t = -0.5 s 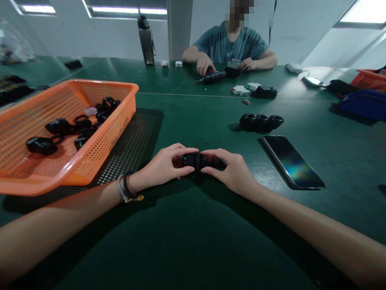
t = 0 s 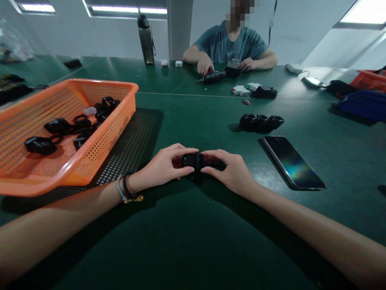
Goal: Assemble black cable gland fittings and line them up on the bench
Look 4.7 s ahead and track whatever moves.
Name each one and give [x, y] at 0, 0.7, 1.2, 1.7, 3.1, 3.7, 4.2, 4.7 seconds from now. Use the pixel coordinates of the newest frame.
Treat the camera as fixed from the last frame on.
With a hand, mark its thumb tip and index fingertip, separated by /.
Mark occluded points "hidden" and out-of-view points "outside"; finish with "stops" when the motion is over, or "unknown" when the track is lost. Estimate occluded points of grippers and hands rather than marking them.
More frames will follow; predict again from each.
right hand: [201, 168]/[198, 157] [201, 168]/[197, 157] [203, 168]/[198, 155] [202, 168]/[198, 156] [201, 169]/[198, 158] [198, 170]/[198, 163] [199, 168]/[199, 165] [200, 167]/[200, 168]

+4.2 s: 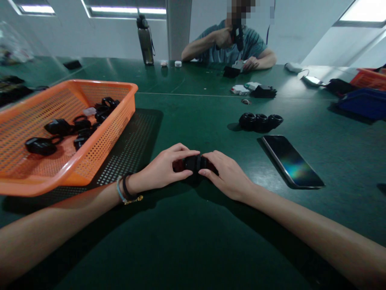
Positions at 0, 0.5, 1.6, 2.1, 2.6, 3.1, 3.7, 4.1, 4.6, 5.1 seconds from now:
right hand: [198, 168]/[198, 165] [199, 167]/[200, 168] [195, 173]/[195, 159] [195, 173]/[195, 160] [196, 173]/[193, 161] [196, 172]/[194, 164] [196, 170]/[194, 162] [197, 176]/[194, 159] [196, 175]/[195, 161] [196, 172]/[195, 160]

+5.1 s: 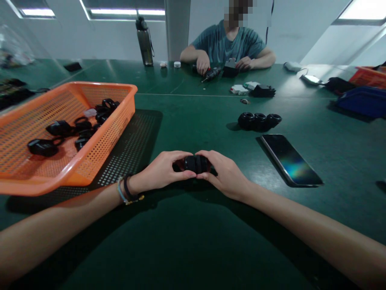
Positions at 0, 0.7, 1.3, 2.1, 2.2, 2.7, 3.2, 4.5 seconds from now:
left hand: [196, 174]/[198, 161] [196, 176]/[195, 159] [195, 174]/[195, 159] [200, 172]/[194, 172] [199, 171]/[194, 170] [199, 167]/[195, 166] [199, 170]/[195, 165] [199, 165]/[191, 166]
right hand: [195, 171]/[194, 160] [195, 170]/[193, 160] [195, 167]/[193, 160] [196, 188]/[191, 159] [195, 184]/[191, 158] [197, 175]/[193, 157] [195, 168]/[192, 157] [195, 172]/[193, 155]

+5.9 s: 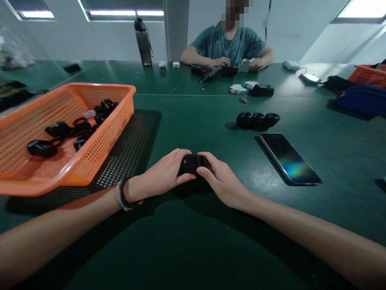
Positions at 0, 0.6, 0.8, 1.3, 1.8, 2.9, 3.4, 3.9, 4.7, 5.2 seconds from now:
left hand: [198, 176]/[191, 163] [198, 170]/[198, 168] [198, 169]/[197, 168] [200, 170]/[195, 165] [199, 174]/[194, 162] [197, 171]/[194, 170] [196, 173]/[193, 162] [197, 174]/[193, 162] [196, 168]/[198, 164] [197, 170]/[195, 162]
right hand: [196, 165]/[192, 162] [198, 178]/[191, 155] [198, 177]/[192, 156] [196, 168]/[193, 157] [196, 163]/[193, 159] [198, 176]/[194, 158] [195, 168]/[192, 161] [196, 165]/[191, 163] [196, 173]/[191, 157] [194, 169]/[192, 159]

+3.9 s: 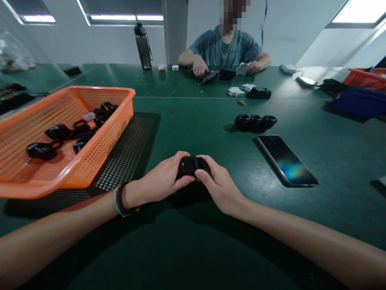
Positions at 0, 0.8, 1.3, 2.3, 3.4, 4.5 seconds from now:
left hand: [195, 176]/[191, 164] [194, 170]/[196, 166] [195, 172]/[193, 164] [193, 174]/[191, 162] [197, 167]/[197, 165] [201, 178]/[193, 162]
right hand: [194, 167]/[189, 165] [194, 175]/[189, 159] [192, 171]/[190, 161] [190, 172]/[190, 158] [195, 174]/[193, 157] [195, 165]/[191, 163]

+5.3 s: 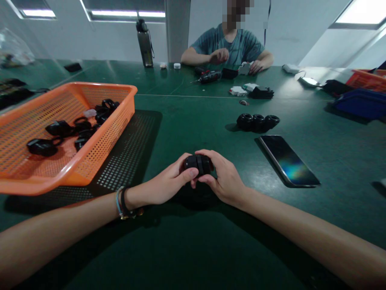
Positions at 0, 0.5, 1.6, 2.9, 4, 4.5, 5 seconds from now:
black cable gland fitting: [197, 164] [197, 162] [192, 151] [194, 151] [194, 152] [197, 151] [192, 141]
left hand: [200, 167]/[199, 171] [200, 166]/[197, 165] [184, 132]/[192, 158] [187, 136]/[190, 154] [186, 138]/[190, 151] [189, 140]/[191, 151] [189, 136]/[188, 139]
right hand: [199, 180]/[192, 156] [198, 169]/[194, 160] [200, 144]/[195, 149] [202, 140]/[199, 149] [202, 141]/[200, 150] [202, 141]/[201, 151] [190, 148]/[191, 138]

